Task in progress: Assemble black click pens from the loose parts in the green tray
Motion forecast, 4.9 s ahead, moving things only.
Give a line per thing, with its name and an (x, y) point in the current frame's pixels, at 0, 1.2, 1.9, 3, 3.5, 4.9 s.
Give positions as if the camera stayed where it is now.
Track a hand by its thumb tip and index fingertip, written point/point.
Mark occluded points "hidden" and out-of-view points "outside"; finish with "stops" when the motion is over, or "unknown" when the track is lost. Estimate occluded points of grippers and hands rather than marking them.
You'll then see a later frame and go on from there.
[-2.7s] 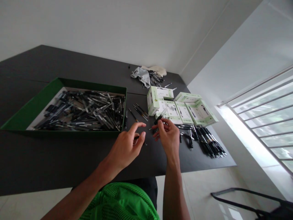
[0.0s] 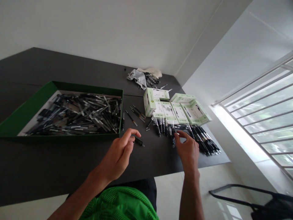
clear pen barrels with black grips: hidden (178, 131) (200, 122) (198, 122) (185, 120) (135, 138)
left hand: (134, 139)/(141, 138) (141, 141)/(143, 144) (140, 139)/(142, 141) (132, 137)/(135, 139) (131, 138)/(133, 139) (133, 141)/(135, 138)
right hand: (177, 134)/(176, 132) (172, 128)/(174, 129) (202, 122)/(198, 122) (185, 121)/(179, 120) (189, 118)/(180, 119) (133, 151)/(134, 149)

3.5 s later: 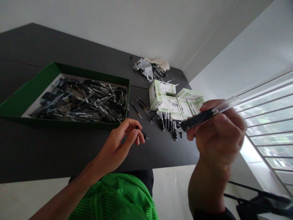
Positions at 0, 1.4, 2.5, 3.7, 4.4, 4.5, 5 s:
clear pen barrels with black grips: (208, 114) (147, 130) (151, 131) (172, 123) (180, 117) (202, 114) (206, 118)
left hand: (140, 129)/(141, 130) (147, 132)/(149, 129) (144, 127)/(148, 118) (143, 128)/(152, 129) (147, 147)/(153, 151) (147, 151)/(153, 154) (147, 153)/(153, 156)
right hand: (214, 112)/(202, 112) (142, 142)/(143, 140) (150, 132)/(149, 132) (172, 124)/(167, 122) (180, 117)/(177, 115) (197, 115)/(191, 113) (213, 117)/(204, 115)

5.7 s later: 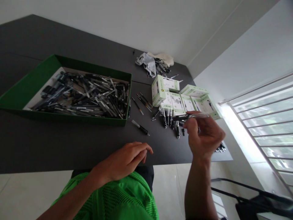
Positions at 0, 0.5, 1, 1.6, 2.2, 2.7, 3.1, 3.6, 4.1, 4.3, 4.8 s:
clear pen barrels with black grips: (190, 117) (190, 118) (183, 120) (197, 116) (164, 123) (160, 114) (140, 128) (91, 96) (95, 85) (100, 81) (110, 79)
thin pen ink refill: hidden hidden hidden hidden hidden hidden hidden hidden hidden (137, 88) (126, 49)
left hand: (147, 151)/(152, 156) (147, 150)/(152, 155) (147, 149)/(152, 154) (147, 150)/(152, 154) (142, 137)/(147, 142) (143, 136)/(147, 141) (141, 134)/(143, 135) (94, 94)/(104, 103) (101, 97)/(107, 103) (105, 91)/(110, 94) (113, 88)/(112, 86)
right hand: (181, 118)/(179, 113) (182, 119)/(180, 115) (183, 119)/(180, 118) (197, 115)/(189, 115) (168, 125)/(164, 122) (160, 115)/(156, 115) (141, 130)/(135, 126) (135, 93)/(133, 96) (137, 91)/(135, 94) (138, 88)/(135, 89) (126, 51)/(116, 38)

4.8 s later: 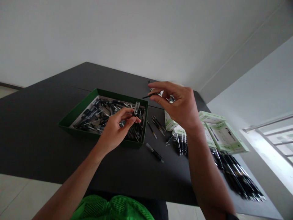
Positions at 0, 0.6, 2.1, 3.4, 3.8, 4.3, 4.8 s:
clear pen barrels with black grips: (136, 110) (136, 111) (136, 110) (138, 107) (136, 107) (137, 103) (137, 100)
thin pen ink refill: (152, 95) (144, 97) (135, 101) hidden hidden hidden hidden
left hand: (138, 118)/(136, 115) (139, 118)/(137, 115) (136, 117)/(135, 115) (114, 106)/(127, 107) (110, 105)/(126, 106) (110, 105)/(126, 107) (112, 105)/(128, 108)
right hand: (152, 96)/(146, 89) (145, 95)/(137, 100) (137, 98)/(126, 98) (141, 103)/(139, 103) (137, 103)/(135, 104) (136, 99)/(134, 102) (136, 97)/(133, 98)

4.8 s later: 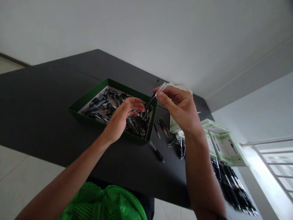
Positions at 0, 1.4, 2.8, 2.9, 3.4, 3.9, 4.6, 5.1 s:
clear pen barrels with black grips: (156, 96) (227, 118) (138, 104) (138, 104) (138, 105) (140, 102) (158, 93) (203, 86)
left hand: (129, 98)/(142, 103) (134, 101)/(143, 106) (121, 89)/(133, 90) (122, 91)/(134, 90) (125, 96)/(130, 92) (129, 102)/(125, 89) (129, 103)/(136, 90) (128, 104)/(133, 105)
right hand: (156, 93)/(151, 93) (226, 115)/(218, 110) (139, 105)/(133, 105) (139, 106)/(134, 105) (140, 106)/(133, 103) (140, 104)/(134, 100) (157, 93)/(154, 92) (205, 87)/(193, 85)

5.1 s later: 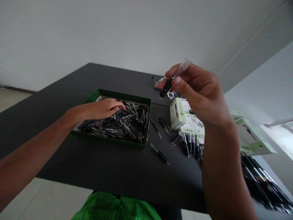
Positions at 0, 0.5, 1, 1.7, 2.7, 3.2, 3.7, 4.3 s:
clear pen barrels with black grips: (174, 78) (162, 87) (155, 93) (153, 95) (145, 96) (147, 96) (145, 93) (150, 97)
thin pen ink refill: hidden hidden hidden (131, 108) (148, 87) (150, 86) hidden hidden
left hand: (119, 110)/(125, 110) (127, 123)/(124, 129) (129, 118)/(131, 122) (136, 110)/(136, 111) (154, 82)/(148, 83) (154, 81)/(151, 83) (152, 79)/(150, 82) (132, 65)/(136, 71)
right hand: (173, 79)/(166, 78) (156, 91)/(155, 88) (151, 97)/(148, 94) (151, 96)/(146, 96) (145, 98)/(140, 100) (146, 97)/(142, 102) (146, 98)/(141, 100) (148, 95)/(145, 95)

